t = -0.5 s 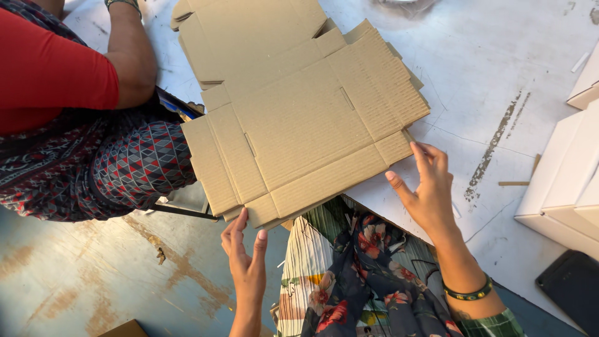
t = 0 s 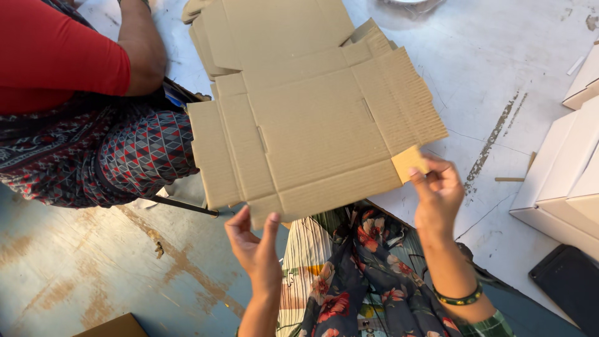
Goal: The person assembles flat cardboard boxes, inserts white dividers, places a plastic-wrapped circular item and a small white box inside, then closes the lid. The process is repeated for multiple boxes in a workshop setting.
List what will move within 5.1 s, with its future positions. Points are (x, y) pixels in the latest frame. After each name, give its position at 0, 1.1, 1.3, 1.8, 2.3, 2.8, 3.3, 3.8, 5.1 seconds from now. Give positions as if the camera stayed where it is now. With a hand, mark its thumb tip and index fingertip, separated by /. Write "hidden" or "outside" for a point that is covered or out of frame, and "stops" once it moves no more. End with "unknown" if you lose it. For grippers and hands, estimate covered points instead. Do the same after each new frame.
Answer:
brown cardboard box blank with white exterior: (298, 84) (309, 110) (306, 103) (305, 96) (304, 102) (301, 97) (306, 101) (312, 93) (301, 111)
left hand: (274, 216)/(249, 209) (314, 207)/(311, 208) (313, 199)/(298, 177) (275, 139)/(254, 114) (216, 90)/(216, 91) (186, 99)/(199, 90) (233, 93)/(242, 87) (231, 100)/(239, 80) (226, 113)/(232, 123)
right hand: (413, 169)/(422, 163) (380, 189)/(380, 186) (368, 180)/(369, 169) (375, 114)/(382, 89) (377, 54)/(375, 54) (346, 81)/(356, 57) (353, 65)/(352, 52) (385, 50)/(375, 74) (400, 187)/(441, 118)

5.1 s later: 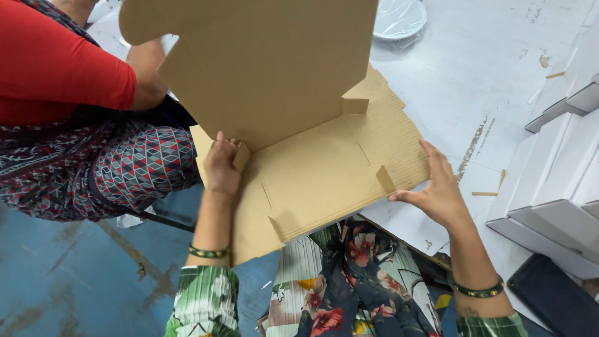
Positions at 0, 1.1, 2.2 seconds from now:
brown cardboard box blank with white exterior: (295, 129) (290, 132) (280, 134)
left hand: (223, 130)/(228, 140) (239, 137)/(243, 121) (245, 154)/(232, 130)
right hand: (387, 201)/(422, 138) (388, 196)/(390, 147) (353, 168)/(356, 145)

